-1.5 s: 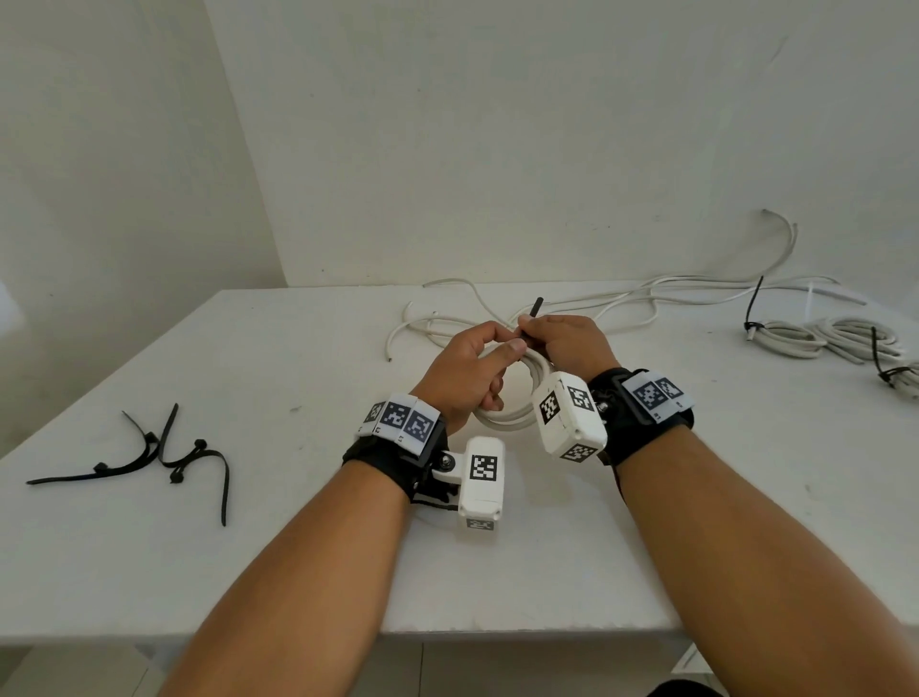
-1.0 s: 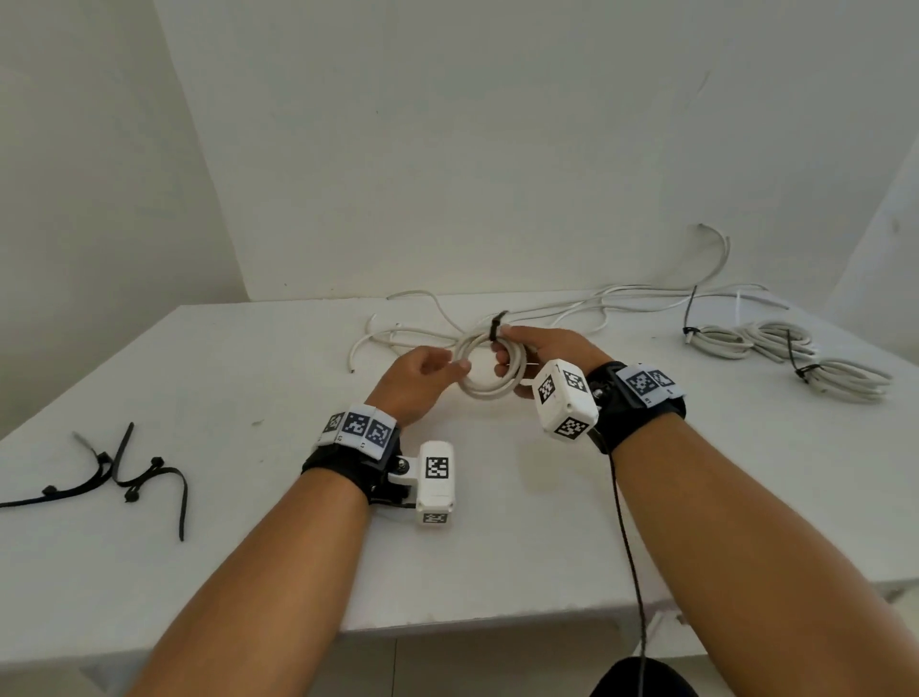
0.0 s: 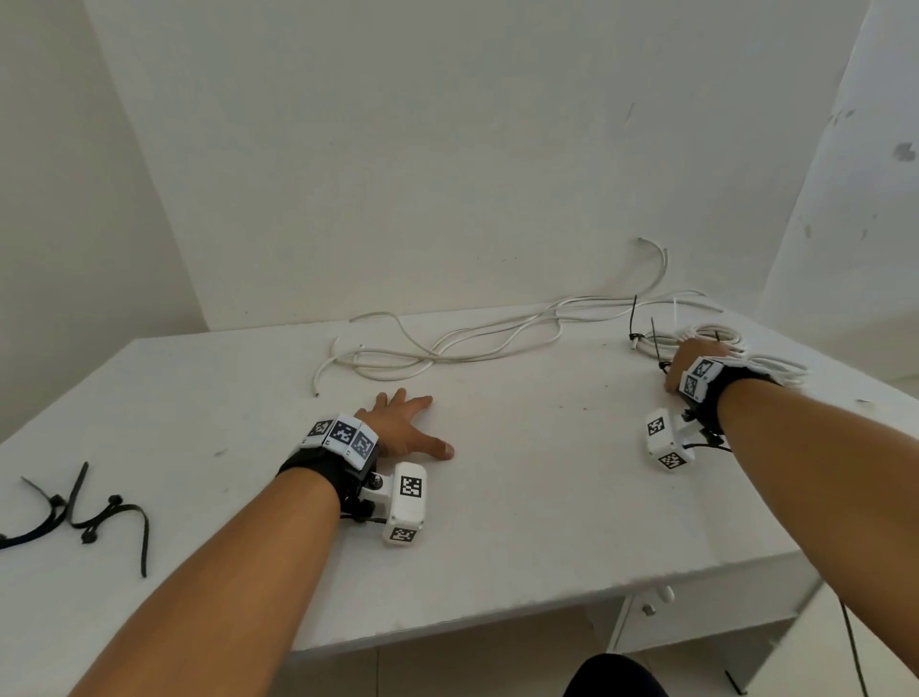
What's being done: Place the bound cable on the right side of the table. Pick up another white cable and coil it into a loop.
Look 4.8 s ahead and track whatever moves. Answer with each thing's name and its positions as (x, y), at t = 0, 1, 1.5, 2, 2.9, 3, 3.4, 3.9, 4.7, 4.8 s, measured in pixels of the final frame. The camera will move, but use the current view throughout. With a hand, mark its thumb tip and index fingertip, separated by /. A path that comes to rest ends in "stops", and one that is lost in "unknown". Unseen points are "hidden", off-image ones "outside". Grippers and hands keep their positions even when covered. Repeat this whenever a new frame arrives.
white cable: (510, 333) (504, 331) (489, 340) (422, 316) (478, 380) (482, 377) (429, 360) (415, 340) (392, 411) (397, 405)
left hand: (449, 452)/(428, 394) (316, 382)/(301, 379) (306, 368)/(310, 369) (416, 335)/(416, 356) (346, 341)/(354, 358) (365, 343)/(369, 364) (402, 372)/(395, 396) (386, 332)/(371, 373) (351, 341)/(356, 362) (378, 361)/(381, 385)
right hand: (672, 381)/(682, 368) (442, 418)/(493, 411) (459, 422)/(507, 419) (439, 324)/(431, 297) (400, 407)/(399, 411) (407, 399)/(402, 401) (418, 367)/(433, 362) (445, 339)/(445, 341) (405, 414)/(396, 417) (402, 410)/(395, 414)

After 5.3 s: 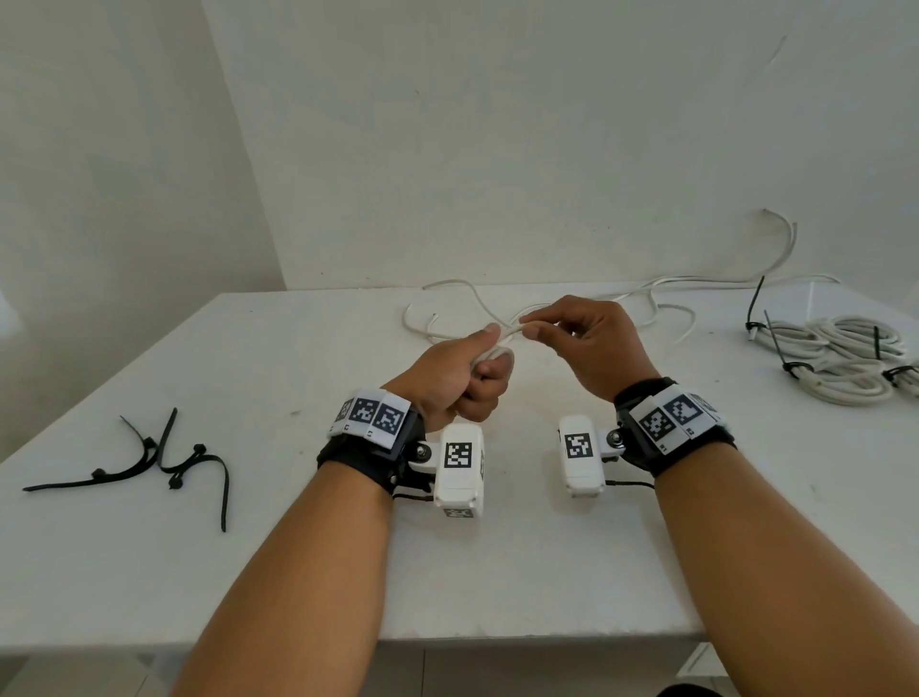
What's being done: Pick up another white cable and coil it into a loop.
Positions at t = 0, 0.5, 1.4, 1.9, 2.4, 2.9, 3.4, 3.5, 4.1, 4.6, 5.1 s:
white cable: (503, 339) (479, 316) (493, 371) (501, 355) (449, 323) (441, 355) (488, 371) (480, 372) (512, 370) (486, 370) (484, 346)
left hand: (494, 325)/(480, 372) (444, 285)/(450, 330) (488, 347)/(488, 385) (496, 327)/(478, 365) (430, 285)/(425, 318) (403, 290)/(419, 313) (483, 352)/(479, 366) (480, 333)/(481, 366) (518, 332)/(481, 362) (486, 308)/(469, 358) (477, 270)/(473, 345)
right hand: (525, 323)/(523, 321) (516, 334)/(518, 345) (488, 377)/(499, 371) (528, 326)/(520, 320) (533, 329)/(534, 335) (491, 378)/(479, 374) (498, 376)/(485, 376) (499, 370)/(489, 367) (513, 325)/(510, 320) (502, 343)/(481, 310) (510, 332)/(486, 304)

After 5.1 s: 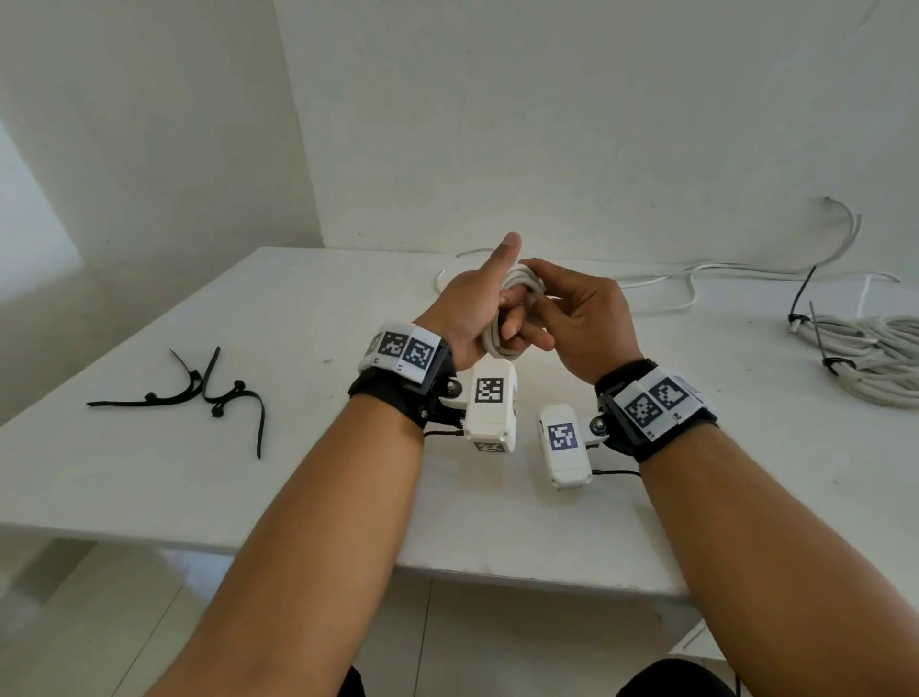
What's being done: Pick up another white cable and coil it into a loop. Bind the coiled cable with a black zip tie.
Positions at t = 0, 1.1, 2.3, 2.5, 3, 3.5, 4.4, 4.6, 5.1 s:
white cable: (514, 309) (512, 347) (523, 340) (533, 335) (550, 316) (541, 323) (516, 355) (516, 365) (520, 364)
black zip tie: (260, 402) hidden (451, 361) (525, 338) (550, 288) (542, 292) (515, 307) (522, 310) (534, 309)
left hand: (514, 232)/(504, 306) (337, 343)/(374, 351) (430, 360)/(436, 361) (492, 341)/(499, 337) (515, 286)/(531, 287) (530, 292)/(549, 291) (511, 306)/(524, 324) (520, 317)/(533, 334) (520, 314)/(536, 333)
right hand: (541, 299)/(519, 269) (522, 305)/(500, 305) (536, 299)/(509, 297) (546, 295)/(520, 293) (567, 279)/(542, 278) (569, 294)/(543, 286) (520, 314)/(512, 291) (525, 318)/(516, 302) (548, 292)/(536, 292)

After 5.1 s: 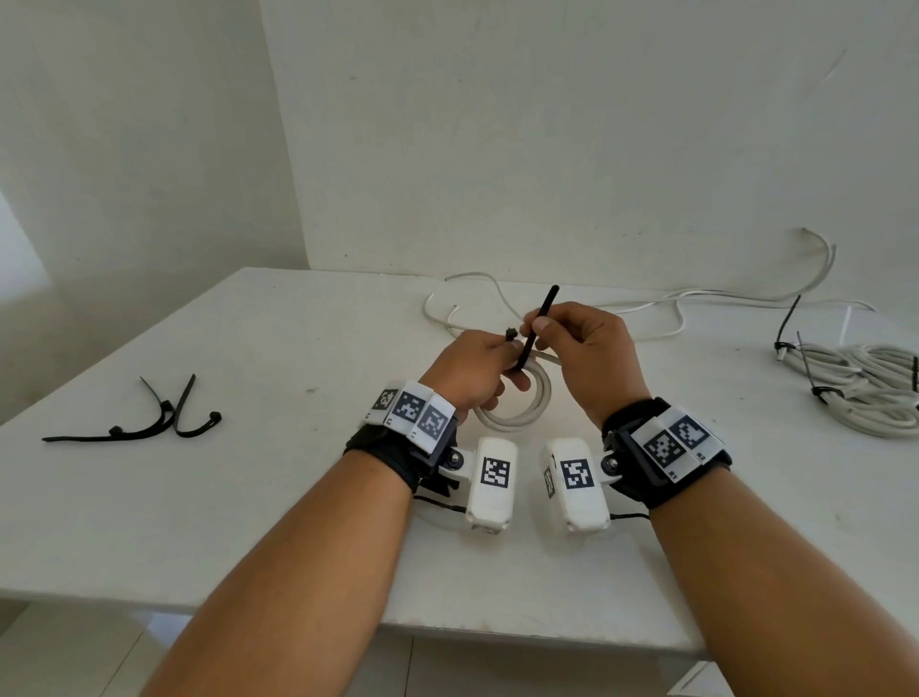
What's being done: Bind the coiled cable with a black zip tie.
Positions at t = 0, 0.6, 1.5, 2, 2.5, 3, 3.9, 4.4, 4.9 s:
white cable: (514, 394) (502, 392) (494, 407) (490, 402) (510, 418) (515, 412) (537, 409) (544, 402) (517, 384)
black zip tie: (530, 339) (494, 342) (516, 359) (512, 357) (537, 376) (544, 359) (575, 335) (584, 327) (526, 339)
left hand: (514, 342)/(530, 362) (499, 352)/(514, 368) (503, 349)/(505, 384) (511, 336)/(513, 370) (532, 365)/(549, 391) (526, 356)/(540, 375) (551, 358)/(556, 368) (563, 345)/(559, 364) (529, 350)/(525, 354)
right hand: (543, 321)/(531, 320) (511, 341)/(504, 347) (527, 330)/(520, 343) (515, 337)/(526, 342) (536, 332)/(534, 351) (569, 314)/(559, 322) (567, 311)/(551, 331) (569, 309)/(554, 327) (547, 327)/(533, 351)

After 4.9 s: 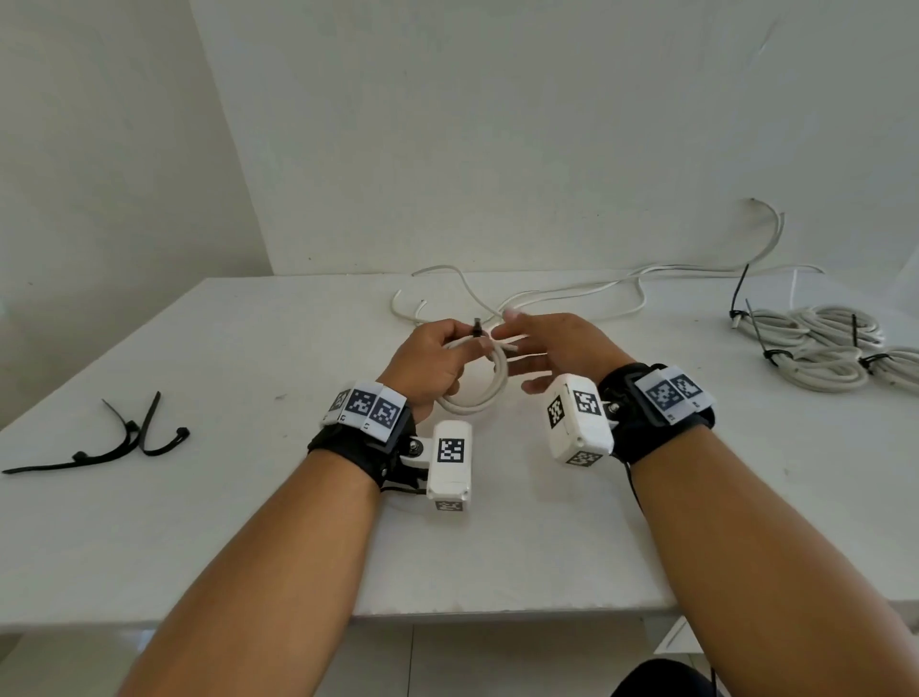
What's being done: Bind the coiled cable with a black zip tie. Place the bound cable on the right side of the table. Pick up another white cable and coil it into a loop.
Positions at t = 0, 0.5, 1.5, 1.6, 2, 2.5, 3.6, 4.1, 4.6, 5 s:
white cable: (474, 374) (575, 320) (664, 325) (672, 325) (704, 327) stops
black zip tie: (478, 329) (582, 270) (659, 278) (660, 284) (664, 306) stops
white cable: (475, 297) (475, 297) (475, 297) (475, 297) (475, 297) (471, 258) (479, 334) (452, 341) (467, 325) (477, 315)
left hand: (490, 339)/(486, 343) (483, 358)/(448, 339) (493, 414)/(440, 349) (493, 414)/(440, 349) (493, 416)/(440, 349) (486, 398)/(439, 348) (448, 306)/(454, 315) (341, 287)/(360, 298) (453, 335)/(450, 358) (462, 300)/(439, 345)
right hand: (503, 315)/(494, 340) (567, 305)/(576, 301) (673, 316)/(675, 317) (630, 304)/(640, 304) (468, 297)/(483, 281) (473, 252)/(476, 276) (486, 333)/(498, 360) (476, 344)/(473, 344) (475, 319)/(473, 318) (484, 298)/(479, 312)

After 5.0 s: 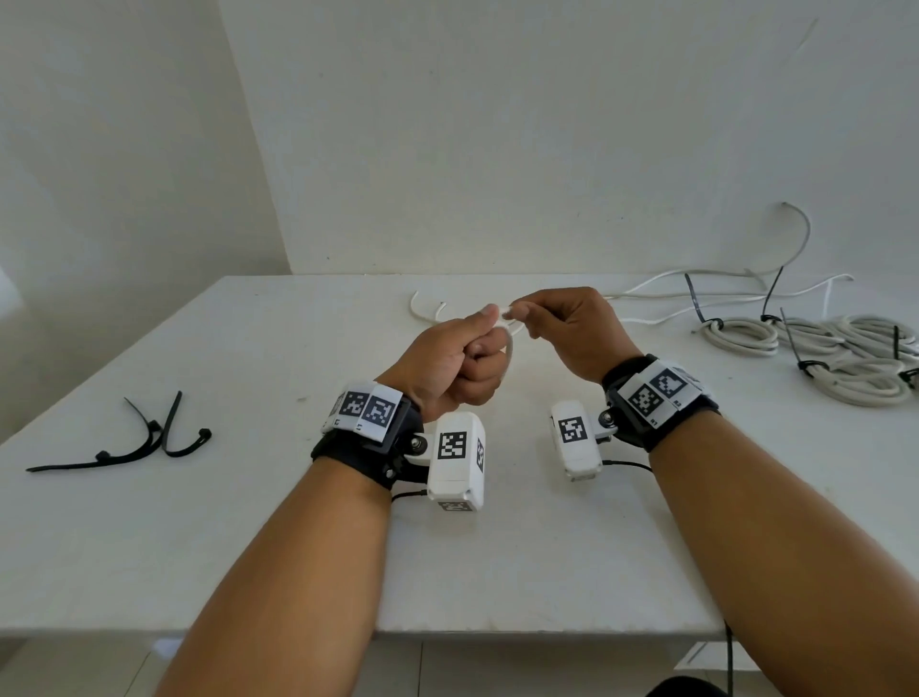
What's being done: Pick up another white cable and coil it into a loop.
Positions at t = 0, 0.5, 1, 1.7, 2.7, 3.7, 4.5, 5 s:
white cable: (507, 320) (502, 308) (447, 358) (514, 324) (472, 351) (487, 346) (451, 296) (457, 341)
left hand: (493, 305)/(470, 350) (482, 291)/(467, 337) (349, 270)/(372, 288) (499, 324)/(479, 364) (420, 275)/(441, 308) (486, 319)/(473, 367) (394, 263)/(413, 294) (449, 289)/(458, 317)
right hand: (513, 302)/(507, 317) (528, 298)/(538, 316) (478, 378)/(468, 388) (507, 324)/(513, 324) (487, 359)/(490, 367) (494, 335)/(510, 329) (513, 321)/(502, 326) (476, 373)/(478, 383)

